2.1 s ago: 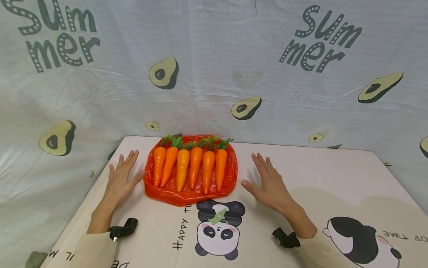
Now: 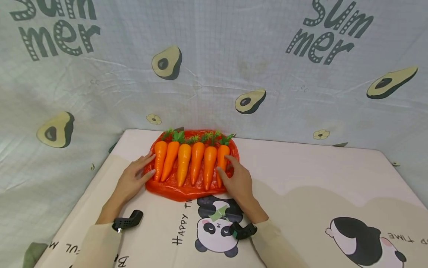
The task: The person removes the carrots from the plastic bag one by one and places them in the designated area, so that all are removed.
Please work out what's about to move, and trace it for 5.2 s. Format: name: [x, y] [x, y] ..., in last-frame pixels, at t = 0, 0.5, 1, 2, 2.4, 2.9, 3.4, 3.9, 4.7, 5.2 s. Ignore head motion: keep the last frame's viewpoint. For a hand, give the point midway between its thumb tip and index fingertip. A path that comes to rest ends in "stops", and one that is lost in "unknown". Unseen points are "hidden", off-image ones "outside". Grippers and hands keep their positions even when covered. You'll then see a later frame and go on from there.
orange carrot with broad green leaves: [223, 162] [223, 161] [224, 159] [223, 155] [225, 153] [237, 148] [246, 146] [248, 152] [245, 159] [244, 159]
right hand: [218, 163] [219, 163] [223, 161] [222, 159] [224, 157] [237, 152] [246, 149] [248, 153] [244, 159] [243, 159]

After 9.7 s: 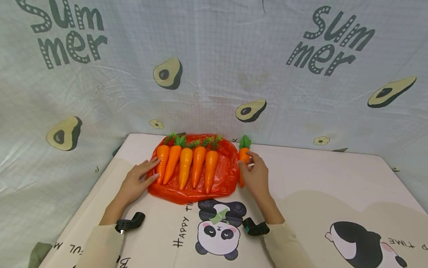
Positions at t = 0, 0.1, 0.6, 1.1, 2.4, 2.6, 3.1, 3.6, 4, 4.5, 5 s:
orange carrot with feathery leaves: [211, 167] [211, 167] [211, 167] [211, 167] [211, 166] [212, 166] [213, 165] [217, 157] [222, 152] [234, 150] [250, 151]
right hand: [240, 157] [234, 157] [213, 159] [209, 164] [208, 168] [210, 168] [212, 166] [216, 158] [222, 153] [234, 151] [249, 151]

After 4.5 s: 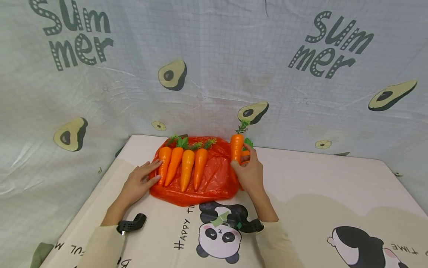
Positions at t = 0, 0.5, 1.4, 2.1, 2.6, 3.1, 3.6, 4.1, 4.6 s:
orange carrot with feathery leaves: [236, 151] [252, 152] [256, 162] [257, 166] stops
right hand: [236, 152] [251, 153] [256, 160] [257, 164] [257, 166] [256, 166] [257, 164] [258, 156] [240, 150]

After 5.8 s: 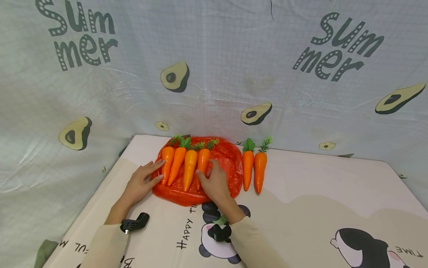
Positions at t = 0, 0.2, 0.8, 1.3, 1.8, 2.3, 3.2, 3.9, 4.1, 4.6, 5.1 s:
orange carrot with yellow-green sprigs: [203, 165] [203, 165] [203, 165] [203, 165] [203, 165] [204, 165] [221, 159] [247, 159] [252, 160] [260, 164] [267, 165]
right hand: [201, 166] [200, 166] [199, 168] [200, 167] [201, 167] [202, 167] [220, 162] [246, 163] [251, 163] [259, 168] [266, 169]

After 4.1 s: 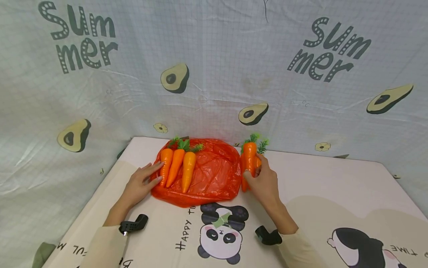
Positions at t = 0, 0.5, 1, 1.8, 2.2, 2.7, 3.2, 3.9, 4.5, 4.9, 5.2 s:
orange carrot with yellow-green sprigs: [250, 159] [258, 162] [265, 163] [270, 166] [271, 169] stops
right hand: [250, 162] [257, 166] [264, 168] [270, 169] [270, 171] [269, 174] [268, 174] [270, 173] [269, 168] [262, 166] [249, 162]

